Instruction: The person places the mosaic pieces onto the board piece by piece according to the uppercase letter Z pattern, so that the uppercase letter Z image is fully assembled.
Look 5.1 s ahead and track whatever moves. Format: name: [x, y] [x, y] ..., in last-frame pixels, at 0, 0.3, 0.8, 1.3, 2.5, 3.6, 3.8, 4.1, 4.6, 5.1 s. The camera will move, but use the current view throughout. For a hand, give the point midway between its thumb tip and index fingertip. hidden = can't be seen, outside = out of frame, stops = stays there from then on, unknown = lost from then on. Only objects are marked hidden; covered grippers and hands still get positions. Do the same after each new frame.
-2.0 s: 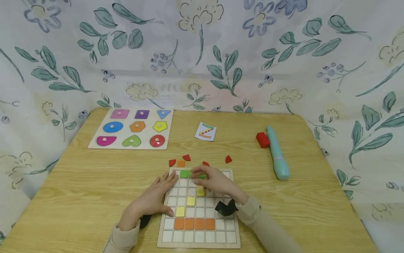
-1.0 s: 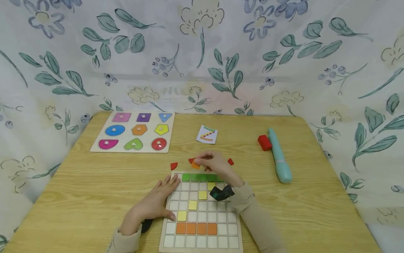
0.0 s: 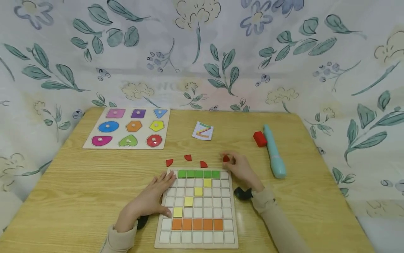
red quarter-circle mosaic tile: [226, 159] [225, 159] [224, 167] [223, 175] [215, 184] stops
red quarter-circle mosaic tile: [203, 164] [203, 164] [203, 164] [203, 164] [203, 164] [202, 161] [203, 163] [210, 158] [211, 193] [206, 193]
right hand: [216, 163] [219, 156] [227, 156] [219, 173] [209, 180] [195, 162] [196, 166] [202, 161] [206, 190] [200, 190]

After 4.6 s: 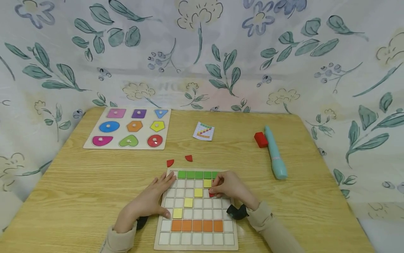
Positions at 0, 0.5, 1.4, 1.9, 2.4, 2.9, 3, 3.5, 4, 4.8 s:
red quarter-circle mosaic tile: [189, 158] [189, 158] [189, 158] [188, 158] [207, 161] [222, 162] [223, 160] [205, 176] [199, 204] [198, 202]
right hand: [207, 191] [201, 191] [198, 177] [180, 159] [199, 162] [218, 164] [217, 163] [201, 176] [195, 201] [183, 181]

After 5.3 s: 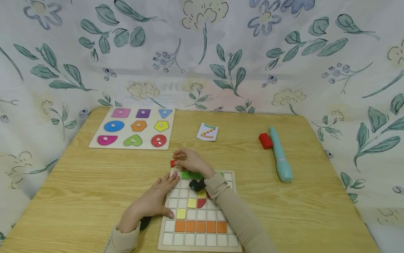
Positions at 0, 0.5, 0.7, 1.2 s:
right hand: [170, 159] [164, 162] [161, 166] [168, 163]

